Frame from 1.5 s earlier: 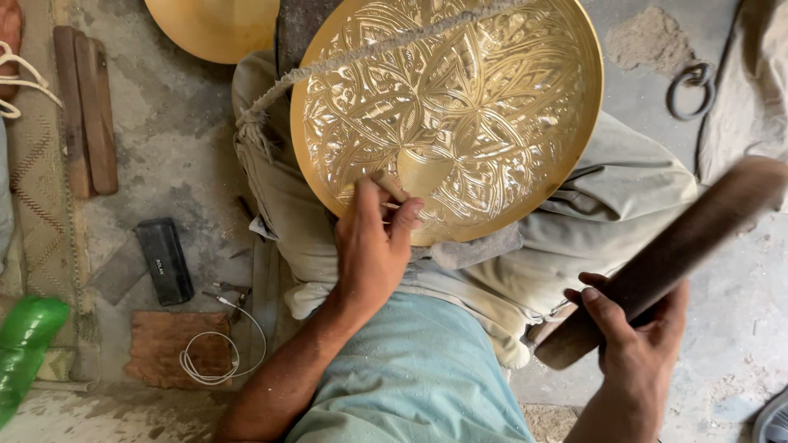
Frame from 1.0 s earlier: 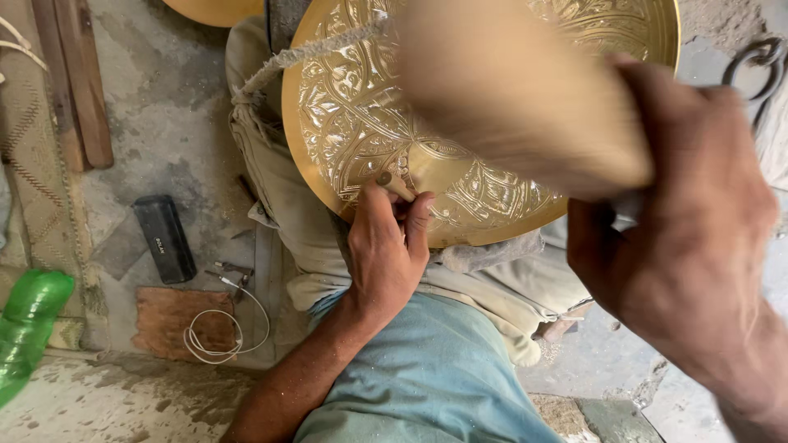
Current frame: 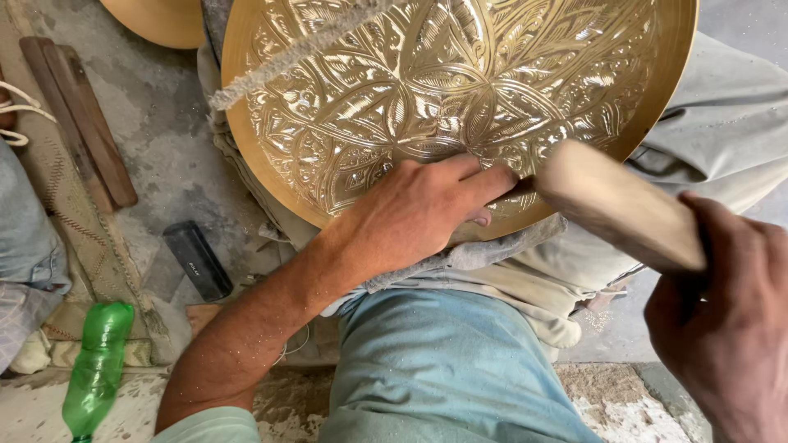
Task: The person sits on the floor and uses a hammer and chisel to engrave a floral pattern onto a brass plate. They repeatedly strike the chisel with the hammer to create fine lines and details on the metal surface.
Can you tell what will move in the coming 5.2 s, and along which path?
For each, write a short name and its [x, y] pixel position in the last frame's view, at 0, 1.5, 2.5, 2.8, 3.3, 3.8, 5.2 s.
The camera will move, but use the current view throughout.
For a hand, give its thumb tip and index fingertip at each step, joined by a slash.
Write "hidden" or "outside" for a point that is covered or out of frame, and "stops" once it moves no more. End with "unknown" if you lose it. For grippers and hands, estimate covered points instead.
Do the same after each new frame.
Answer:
wooden mallet stick: [665, 234] [522, 147] [650, 243] [718, 235] [665, 188] [544, 153] [686, 245]
small metal chisel: [517, 187] [399, 189] [508, 181] [505, 190] [401, 166] [406, 188] [471, 181]
left hand: [486, 213]/[508, 185] [424, 193]/[397, 188] [473, 207]/[487, 185] [457, 206]/[487, 185] [424, 194]/[397, 160] [423, 198]/[401, 176] [450, 213]/[462, 170]
right hand: [679, 265]/[713, 206] [610, 163]/[535, 78] [668, 284]/[700, 223] [636, 277]/[682, 238] [694, 243]/[716, 174] [643, 176]/[615, 80] [625, 276]/[695, 229]

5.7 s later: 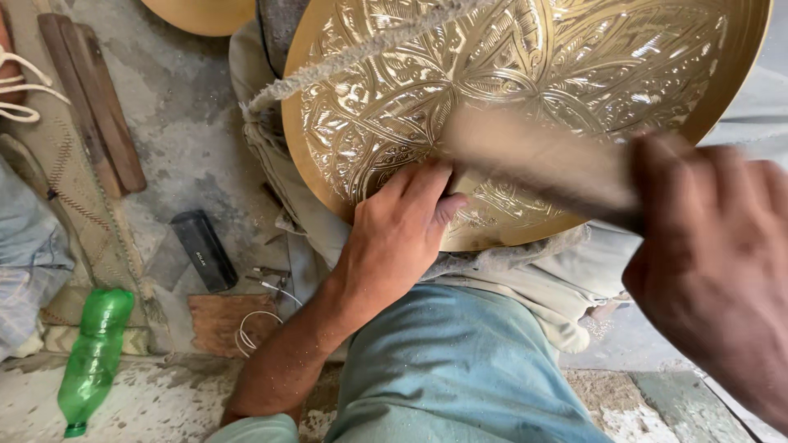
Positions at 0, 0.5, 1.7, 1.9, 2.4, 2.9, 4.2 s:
wooden mallet stick: [591, 178] [580, 147] [715, 93] [683, 80] [630, 145] [644, 152] [659, 177]
small metal chisel: [452, 181] [448, 186] [462, 185] [463, 183] [464, 193] [470, 188] hidden
left hand: [468, 202]/[453, 167] [462, 201]/[442, 171] [480, 206]/[459, 174] [481, 204]/[462, 174] [487, 203]/[465, 174] [483, 204]/[469, 166] [487, 205]/[477, 162]
right hand: [682, 213]/[665, 148] [662, 169]/[630, 84] [744, 161]/[697, 60] [738, 152]/[673, 65] [728, 159]/[683, 106] [765, 179]/[707, 82] [763, 204]/[722, 129]

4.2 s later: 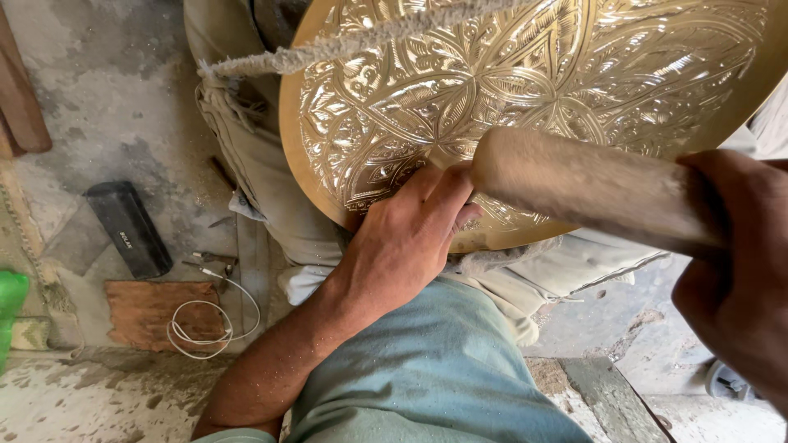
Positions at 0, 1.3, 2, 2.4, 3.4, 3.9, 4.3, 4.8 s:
wooden mallet stick: [640, 199] [656, 157] [606, 172] [603, 127] [619, 161] [647, 144] [654, 181] [714, 241]
small metal chisel: hidden [426, 185] [426, 195] [422, 185] [419, 192] [440, 190] [451, 182] [510, 214]
left hand: [480, 212]/[475, 168] [448, 212]/[423, 179] [441, 205]/[423, 175] [443, 205]/[424, 176] [441, 207]/[417, 177] [449, 210]/[437, 182] [446, 209]/[451, 181] [472, 222]/[513, 201]
right hand: [724, 234]/[706, 164] [746, 195]/[740, 102] [661, 195]/[653, 98] [677, 204]/[648, 114] [688, 193]/[680, 115] [725, 187]/[723, 100] [688, 214]/[752, 141] [677, 286]/[719, 227]

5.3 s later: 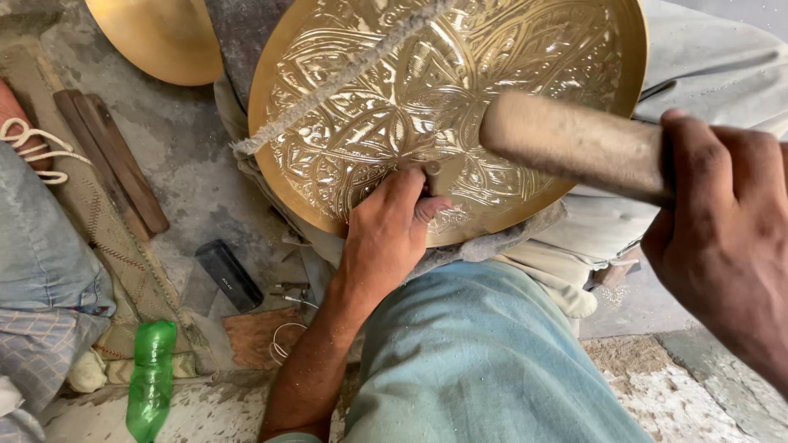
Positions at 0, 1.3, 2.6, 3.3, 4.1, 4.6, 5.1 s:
wooden mallet stick: [622, 158] [620, 100] [535, 140] [537, 140] [539, 144] [573, 111] [520, 157]
small metal chisel: [432, 178] [434, 175] [417, 187] [417, 186] [421, 190] [417, 181] [427, 180]
left hand: [451, 197]/[433, 177] [447, 200]/[428, 174] [436, 193]/[414, 172] [436, 195]/[413, 182] [438, 195]/[418, 173] [438, 193]/[418, 172] [438, 198]/[417, 181]
right hand: [689, 183]/[676, 119] [629, 170]/[640, 85] [615, 137]/[563, 79] [613, 143]/[547, 97] [614, 160]/[566, 96] [651, 129]/[612, 71] [599, 155]/[536, 88]

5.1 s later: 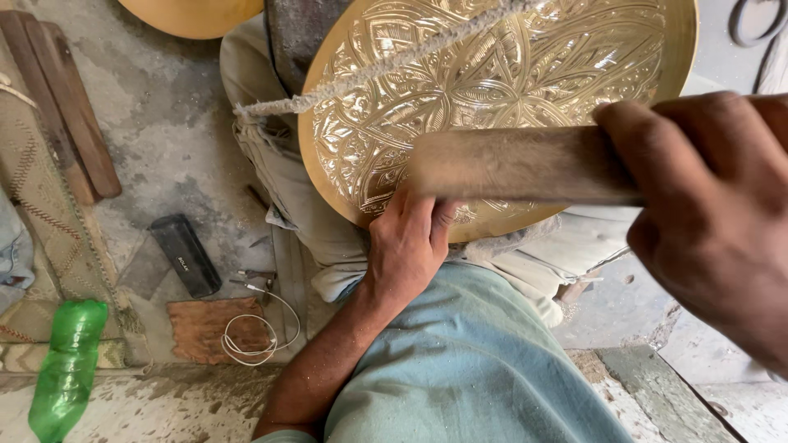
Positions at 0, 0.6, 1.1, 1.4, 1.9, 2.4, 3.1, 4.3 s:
wooden mallet stick: [573, 166] [644, 144] [670, 198] [662, 158] [659, 208] [620, 245] [619, 265] [581, 277]
small metal chisel: [453, 178] [462, 178] [473, 173] [464, 177] [480, 178] [490, 194] [506, 200] [506, 201]
left hand: [462, 198]/[443, 179] [479, 204]/[463, 184] [497, 205]/[486, 182] [491, 201]/[471, 186] [503, 203]/[497, 177] [508, 214]/[514, 184] [510, 213]/[533, 189] [494, 216]/[505, 195]
right hand: [648, 175]/[607, 102] [681, 202]/[689, 122] [707, 232]/[722, 176] [677, 230]/[697, 169] [680, 223]/[691, 179] [655, 265]/[670, 220] [634, 284]/[671, 239] [602, 308]/[618, 266]

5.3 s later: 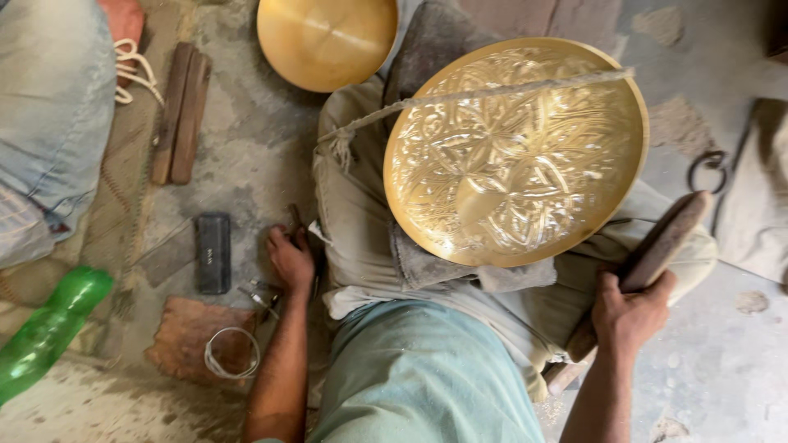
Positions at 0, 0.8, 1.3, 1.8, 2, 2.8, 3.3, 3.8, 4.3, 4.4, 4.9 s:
wooden mallet stick: [643, 271] [644, 276] [646, 217] [582, 184] [574, 173] [536, 165] [528, 166] [523, 169] [520, 166] [512, 163] [509, 166]
small metal chisel: [295, 218] [385, 204] [447, 198] [461, 194] [453, 193] [443, 204] [436, 209] [435, 215] [437, 216] hidden hidden
left hand: [300, 202]/[278, 201] [409, 222]/[397, 205] [462, 208]/[449, 189] [464, 208]/[458, 190] [459, 208]/[445, 200] [452, 210]/[438, 208] [450, 212]/[436, 210] [450, 215]/[434, 216] [450, 218]/[437, 219] stops
right hand: [610, 269]/[649, 268] [611, 276]/[652, 274] [644, 258]/[683, 206] [624, 179]/[614, 140] [600, 167]/[593, 133] [587, 173]/[558, 119] [574, 165]/[543, 132] [568, 169]/[529, 132] [554, 167]/[521, 132] [567, 164]/[528, 118] [566, 166]/[514, 122]

